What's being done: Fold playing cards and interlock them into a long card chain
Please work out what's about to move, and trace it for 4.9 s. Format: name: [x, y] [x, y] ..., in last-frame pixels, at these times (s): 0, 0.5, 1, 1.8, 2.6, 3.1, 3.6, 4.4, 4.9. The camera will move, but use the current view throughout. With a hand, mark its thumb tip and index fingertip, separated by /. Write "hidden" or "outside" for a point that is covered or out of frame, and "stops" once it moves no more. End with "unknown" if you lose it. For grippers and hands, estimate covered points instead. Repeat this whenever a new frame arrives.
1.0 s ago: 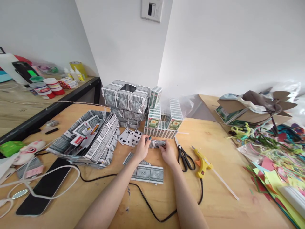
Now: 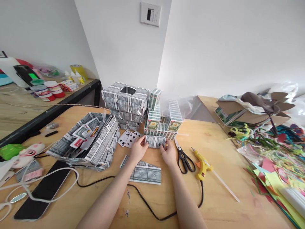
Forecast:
long strips of interlocked grey-backed cards: [144, 174] [144, 174] [144, 174] [144, 174] [139, 175] [142, 161] [146, 160] [146, 161] [148, 163]
left hand: [147, 143]/[147, 136] [150, 149]/[148, 138] [149, 147]/[148, 138] [148, 146]/[149, 140] [136, 173]/[140, 156] [134, 159]/[136, 160] [138, 155]/[141, 150] [136, 158]/[137, 153] [132, 157]/[138, 154]
right hand: [162, 146]/[163, 140] [161, 145]/[162, 143] [163, 144]/[164, 142] [161, 146]/[162, 141] [151, 177]/[151, 160] [154, 161]/[151, 158] [161, 158]/[158, 155] [161, 161]/[161, 156] [168, 161]/[164, 158]

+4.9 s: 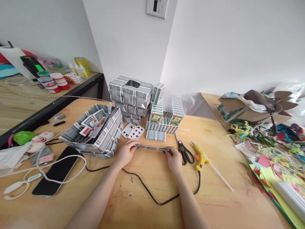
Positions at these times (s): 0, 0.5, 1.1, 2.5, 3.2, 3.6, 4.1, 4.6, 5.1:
left hand: [135, 147]/[140, 145] [134, 145]/[138, 143] [134, 146]/[136, 144] [138, 150]/[141, 143] [140, 149]/[143, 143] [136, 144]/[137, 138] [134, 143]/[135, 135] [136, 143]/[137, 136] [136, 143]/[138, 138]
right hand: [168, 153]/[165, 149] [170, 150]/[167, 147] [168, 150]/[166, 148] [167, 153]/[166, 149] [168, 152]/[167, 150] [170, 149]/[175, 142] [169, 149]/[168, 148] stops

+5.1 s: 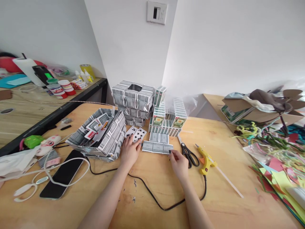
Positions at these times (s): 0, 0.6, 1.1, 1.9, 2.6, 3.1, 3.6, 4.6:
clubs playing card: [139, 135] [138, 135] [138, 136] [155, 151] [160, 154] [159, 152] stops
card chain with a face card at its end: [102, 128] [102, 128] [102, 128] [102, 128] [102, 128] [105, 126] [110, 115] [107, 121]
left hand: [140, 146]/[142, 140] [136, 144]/[137, 137] [134, 144]/[135, 140] [147, 158]/[152, 156] [124, 156]/[131, 146] [114, 119]/[104, 112] [106, 117]/[103, 116] [114, 122]/[111, 120]
right hand: [172, 153]/[170, 152] [171, 154]/[169, 152] [171, 153]/[169, 151] [171, 151]/[165, 151] [166, 154]/[169, 160] stops

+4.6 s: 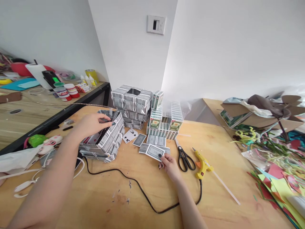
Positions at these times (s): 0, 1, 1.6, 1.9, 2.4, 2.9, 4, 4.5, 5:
clubs playing card: [155, 153] [155, 152] [155, 153] [155, 153] [155, 153] [162, 147] [160, 150] [160, 150] [159, 147]
card chain with a face card at its end: [106, 122] [109, 118] [105, 111] [98, 107] [110, 117] [113, 118] stops
left hand: [112, 123]/[109, 121] [107, 127]/[109, 115] [100, 116]/[98, 111] [92, 111]/[89, 104] [107, 125]/[106, 118] [124, 131]/[128, 126] [144, 143]/[143, 139] [142, 143]/[143, 140] [136, 137]/[137, 134]
right hand: [161, 156]/[163, 161] [161, 156]/[162, 160] [161, 156]/[162, 161] [161, 156]/[162, 161] [161, 156]/[162, 161] [166, 153]/[166, 153] [162, 151]/[162, 151] [163, 152]/[162, 152] [163, 154]/[162, 147]

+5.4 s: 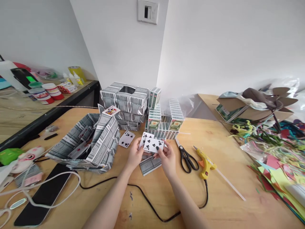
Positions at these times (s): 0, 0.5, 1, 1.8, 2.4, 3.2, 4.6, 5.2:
clubs playing card: [154, 145] [155, 148] [151, 152] stops
black-suit playing card: [147, 139] [149, 148] [146, 150] [146, 153] [146, 150] stops
left hand: [145, 146]/[145, 139] [152, 151]/[152, 150] [147, 147]/[146, 148] [147, 149]/[146, 153] [145, 146]/[142, 154] [145, 148]/[141, 155] [144, 150]/[144, 155] [144, 151]/[145, 156]
right hand: [159, 148]/[163, 141] [161, 149]/[162, 146] [156, 150]/[156, 149] [155, 152]/[155, 151] [156, 151]/[154, 149] [154, 151]/[154, 152] stops

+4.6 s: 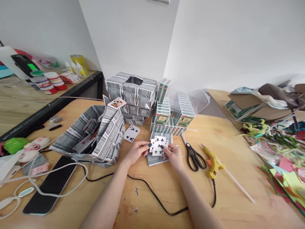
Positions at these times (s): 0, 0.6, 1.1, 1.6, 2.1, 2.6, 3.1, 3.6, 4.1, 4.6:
black-suit playing card: [153, 146] [154, 146] [158, 147] [160, 147] stops
left hand: [151, 145]/[150, 151] [151, 146]/[151, 151] [154, 150]/[156, 148] [156, 148]/[157, 147] [156, 148]/[156, 149] [155, 149]/[157, 148] [155, 148]/[156, 148] [157, 148]/[157, 148] [157, 148]/[155, 150] [157, 149]/[154, 151]

